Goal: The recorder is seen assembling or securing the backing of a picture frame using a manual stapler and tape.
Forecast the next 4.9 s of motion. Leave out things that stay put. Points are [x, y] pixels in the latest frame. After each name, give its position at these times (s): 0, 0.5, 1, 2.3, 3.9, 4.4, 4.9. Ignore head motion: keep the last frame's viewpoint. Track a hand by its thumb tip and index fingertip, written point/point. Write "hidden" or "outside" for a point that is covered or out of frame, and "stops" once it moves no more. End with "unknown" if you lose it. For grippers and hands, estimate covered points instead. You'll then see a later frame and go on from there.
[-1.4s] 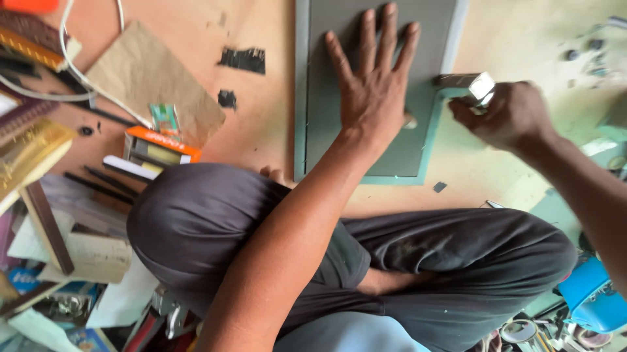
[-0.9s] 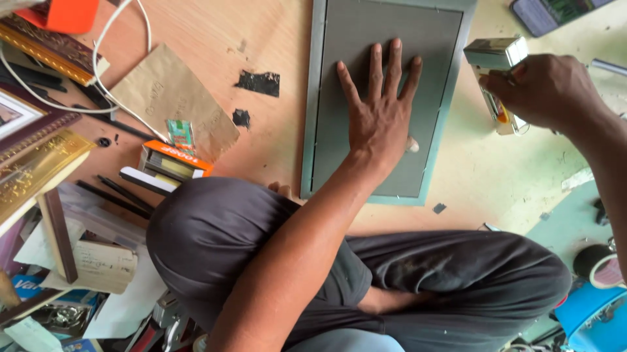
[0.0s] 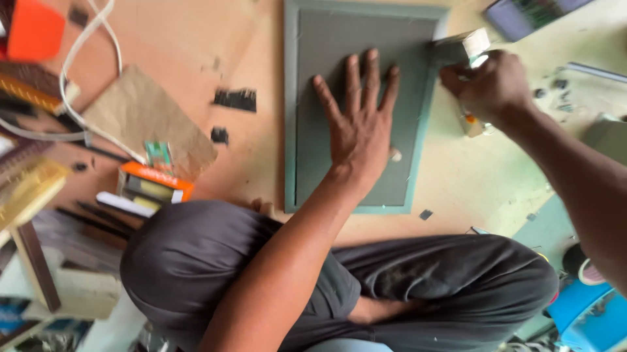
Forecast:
grey picture frame with dark backing: [359, 106] [360, 112] [377, 104] [377, 104] [377, 104] [377, 104] [381, 95]
chrome and yellow staple gun: [468, 78] [460, 84] outside hidden outside stops
left hand: [391, 159]/[396, 72] [396, 155]/[398, 66] [402, 128]/[388, 75] unknown
right hand: [444, 80]/[465, 99] [441, 77]/[455, 86] outside [524, 311]/[534, 307] [538, 242]/[550, 241] unknown

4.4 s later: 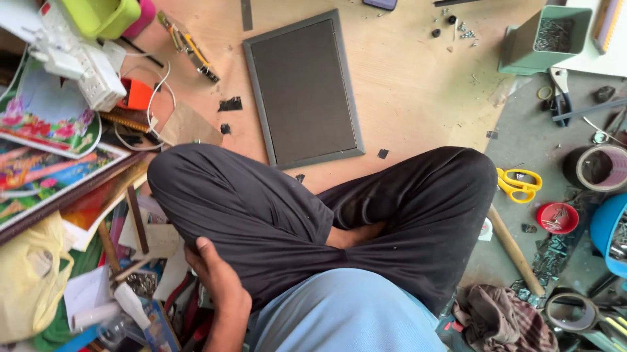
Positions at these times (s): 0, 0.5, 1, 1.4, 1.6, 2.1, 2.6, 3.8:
grey picture frame with dark backing: [303, 90] [296, 87] [298, 91] [301, 91] [302, 91] [301, 109] [334, 84] [294, 107]
narrow brown tape roll: hidden hidden [399, 99] [343, 112] [342, 117] [407, 113] [418, 103] [418, 103]
yellow-handled scissors: [511, 184] [511, 184] [511, 184] [511, 184] [511, 184] [511, 184] [511, 184] [406, 181]
left hand: [193, 246]/[188, 246] [351, 155]/[357, 129] [357, 147]/[359, 148] [279, 130]/[249, 129] [279, 135]/[248, 132] [284, 139]/[268, 101] [315, 131]/[336, 113] [353, 113]/[369, 108]

